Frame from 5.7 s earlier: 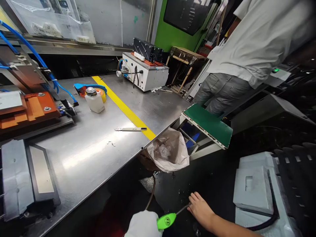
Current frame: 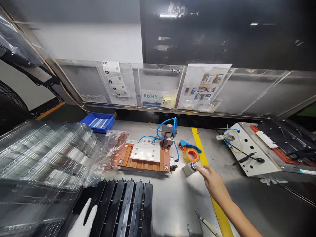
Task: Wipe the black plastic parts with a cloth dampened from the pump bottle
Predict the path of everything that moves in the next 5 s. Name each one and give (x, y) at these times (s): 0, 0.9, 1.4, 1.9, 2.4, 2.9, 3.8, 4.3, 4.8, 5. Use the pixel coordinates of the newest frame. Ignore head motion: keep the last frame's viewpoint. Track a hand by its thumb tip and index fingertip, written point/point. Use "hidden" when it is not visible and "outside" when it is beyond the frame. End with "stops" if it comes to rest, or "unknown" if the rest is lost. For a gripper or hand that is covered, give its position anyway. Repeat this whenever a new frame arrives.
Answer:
small white cloth: (201, 169) (165, 204) (164, 189) (153, 207) (164, 177) (203, 170) (166, 220) outside (155, 221) (150, 214)
left hand: (94, 213)/(95, 200) (103, 209)/(97, 199) (102, 210)/(97, 200) (102, 210)/(97, 200) (102, 210)/(97, 201) (102, 207)/(98, 199) (95, 218)/(98, 211) (95, 219)/(98, 212) (94, 219)/(98, 213) (91, 222)/(97, 212)
right hand: (206, 174)/(195, 166) (169, 211)/(156, 205) (170, 193)/(156, 187) (161, 208)/(146, 207) (170, 183)/(159, 175) (204, 176)/(196, 167) (173, 224)/(157, 219) outside unknown

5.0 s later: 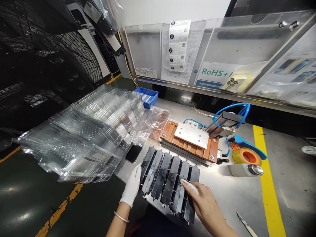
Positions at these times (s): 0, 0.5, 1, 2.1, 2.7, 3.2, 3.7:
small white cloth: (190, 186) (171, 172) (170, 171) (147, 183) (137, 206) hidden hidden
left hand: (140, 168)/(142, 164) (134, 174)/(137, 168) (134, 177)/(137, 171) (126, 187)/(128, 180) (125, 190)/(129, 182) (129, 176)/(132, 170) (149, 158)/(150, 154)
right hand: (197, 196)/(183, 184) (180, 177)/(165, 169) (177, 177)/(164, 168) (148, 190)/(140, 181) (137, 215)/(129, 205) unknown

